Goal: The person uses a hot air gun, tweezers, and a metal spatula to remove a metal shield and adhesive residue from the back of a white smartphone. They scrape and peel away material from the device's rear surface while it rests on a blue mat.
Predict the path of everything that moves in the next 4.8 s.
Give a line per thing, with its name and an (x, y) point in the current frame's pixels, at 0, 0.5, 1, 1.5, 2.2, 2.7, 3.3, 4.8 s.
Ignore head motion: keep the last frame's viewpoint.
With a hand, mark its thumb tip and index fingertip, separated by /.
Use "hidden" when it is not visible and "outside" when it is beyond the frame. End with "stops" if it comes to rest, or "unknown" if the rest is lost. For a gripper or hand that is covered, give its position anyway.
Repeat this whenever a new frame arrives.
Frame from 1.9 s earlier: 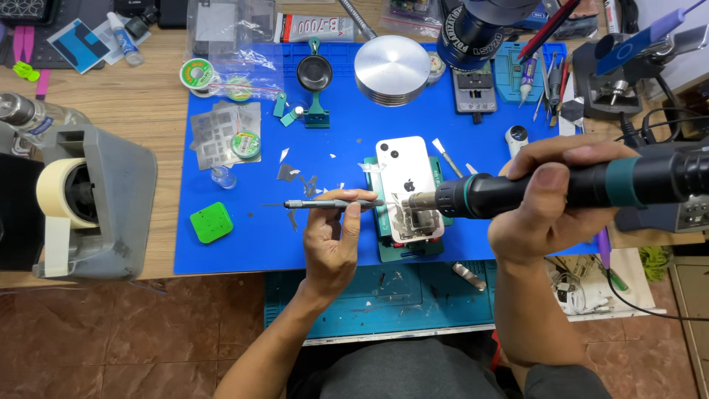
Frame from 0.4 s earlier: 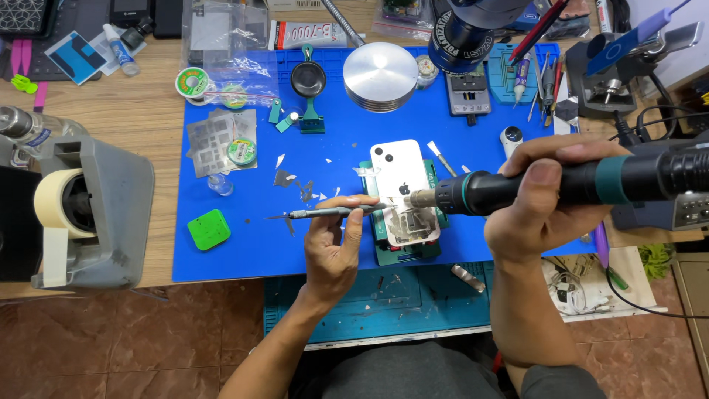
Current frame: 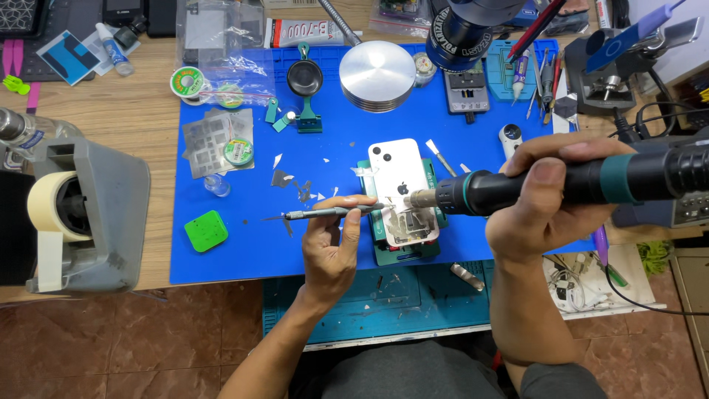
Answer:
black and teal hot air gun: (567, 185) outside outside outside outside stops
silver metal scraper knife: (329, 212) (323, 214) (318, 218) (316, 218) stops
left hand: (357, 213)/(362, 201) (350, 216)/(351, 205) (345, 219)/(344, 207) (343, 219)/(342, 207) (343, 219)/(344, 207) (341, 223)/(342, 211) (343, 225)/(343, 211) (338, 221)/(338, 209)

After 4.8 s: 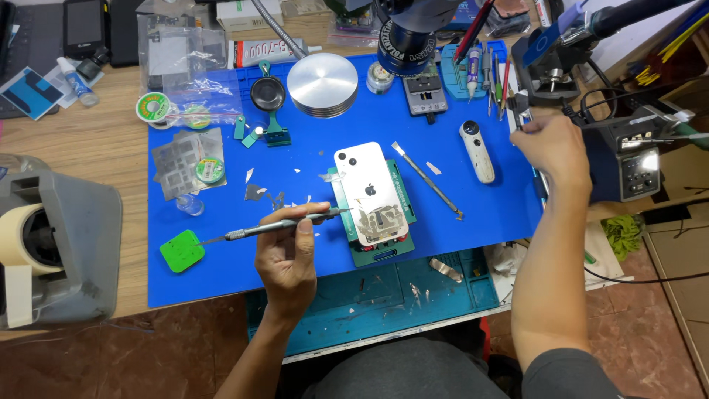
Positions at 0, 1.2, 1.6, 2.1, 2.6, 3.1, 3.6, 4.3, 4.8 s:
silver metal scraper knife: (279, 225) (293, 219) stops
left hand: (306, 224)/(305, 212) (318, 218)/(319, 209) stops
right hand: (516, 135)/(522, 135) (389, 250)/(388, 236) (389, 255)/(383, 238) (385, 246)/(376, 239) stops

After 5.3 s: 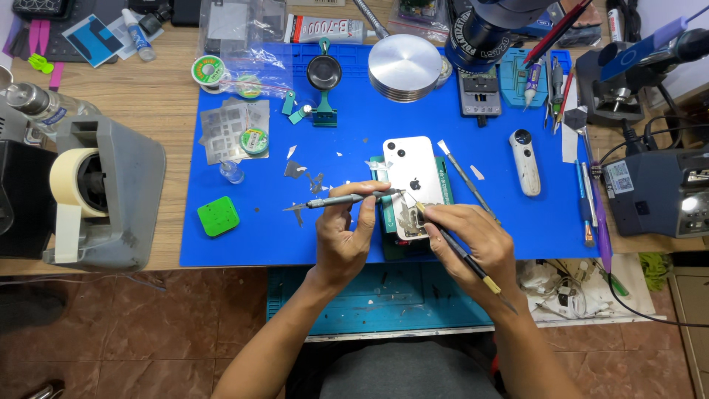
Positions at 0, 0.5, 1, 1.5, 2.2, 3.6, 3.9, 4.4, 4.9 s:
silver metal scraper knife: (346, 198) (346, 202) (350, 199) (345, 205) (352, 206) (357, 222) (406, 231) (526, 255) (478, 271)
black and gold blade tool: (459, 249) (449, 258) (448, 253) (447, 249) (452, 245) (570, 211) (523, 197) stops
left hand: (371, 197)/(375, 190) (371, 200)/(374, 194) (377, 200)/(380, 193) (372, 203)/(375, 197) (376, 205)/(380, 199) (378, 231)/(389, 218) (422, 262)/(423, 230) (430, 217)/(426, 207) (414, 205)/(408, 206)
right hand: (427, 225)/(425, 213) (426, 225)/(425, 211) (429, 221)/(423, 207) (424, 214)/(419, 209) (424, 215)/(418, 207) (542, 196)/(520, 208) (503, 205)/(518, 184) (476, 242)/(477, 233) (448, 247)/(451, 232)

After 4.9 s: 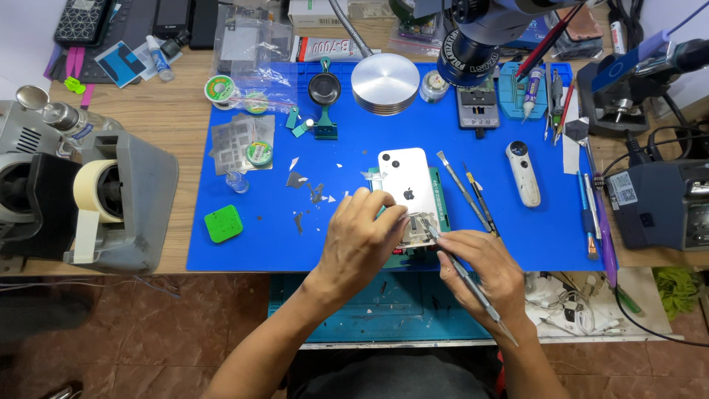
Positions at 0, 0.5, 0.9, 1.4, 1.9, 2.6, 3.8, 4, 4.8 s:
left hand: (405, 214)/(399, 215) (407, 213)/(395, 216) (406, 213)/(394, 215) (403, 212)/(390, 220) (404, 213)/(391, 221) (403, 213)/(391, 218) (398, 217)/(395, 212) (395, 219)/(398, 213) (385, 212)/(389, 211)
right hand: (438, 256)/(440, 241) (437, 260)/(437, 243) (437, 259)/(437, 244) (435, 258)/(433, 244) (438, 258)/(433, 246) (435, 259)/(434, 245) (431, 253)/(432, 243) (430, 254)/(431, 244) (426, 254)/(426, 244)

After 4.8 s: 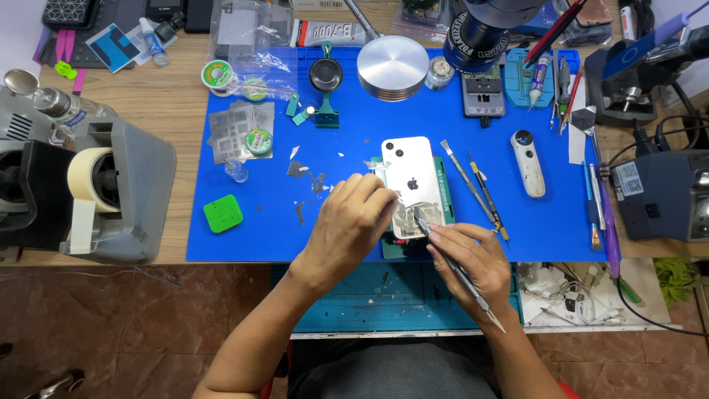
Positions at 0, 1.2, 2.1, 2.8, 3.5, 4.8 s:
silver metal scraper knife: (458, 269) (468, 270) (466, 271) (463, 268) (457, 263) (477, 265)
left hand: (388, 202)/(392, 200) (402, 205)/(400, 204) (407, 205)/(406, 190) (403, 202)/(401, 199) (395, 195)/(395, 192) (401, 207)/(401, 203)
right hand: (430, 244)/(430, 234) (441, 240)/(442, 233) (439, 240)/(439, 232) (435, 241)/(436, 234) (431, 239)/(434, 230) (445, 233)/(445, 227)

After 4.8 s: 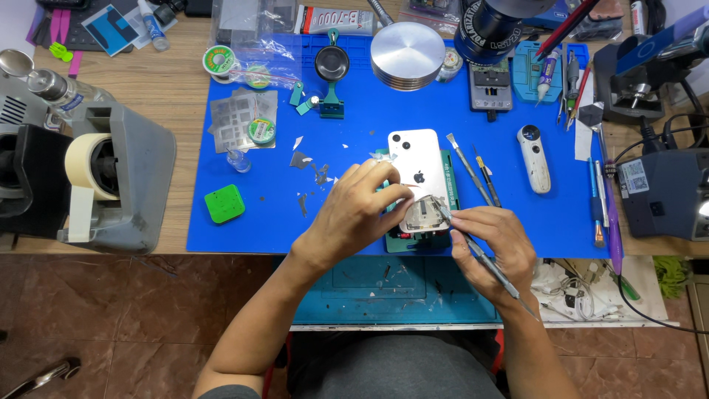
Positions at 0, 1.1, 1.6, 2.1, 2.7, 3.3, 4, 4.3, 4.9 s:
silver metal scraper knife: (484, 259) (489, 256) (486, 244) (451, 210) (444, 196) (445, 192) (485, 175) (481, 178) (493, 215)
left hand: (407, 200)/(407, 195) (414, 203)/(411, 185) (414, 203)/(412, 187) (411, 198)/(414, 194) (394, 190)/(402, 183) (395, 189)/(400, 185) (420, 241)/(379, 159) (422, 274)/(368, 205) (389, 222)/(364, 178)
right hand: (452, 227)/(452, 221) (456, 227)/(457, 220) (453, 217)/(456, 197) (425, 194)/(421, 185) (416, 196)/(412, 185) (418, 192)/(415, 186) (464, 157)/(453, 143) (458, 158)/(445, 144) (468, 194)/(476, 166)

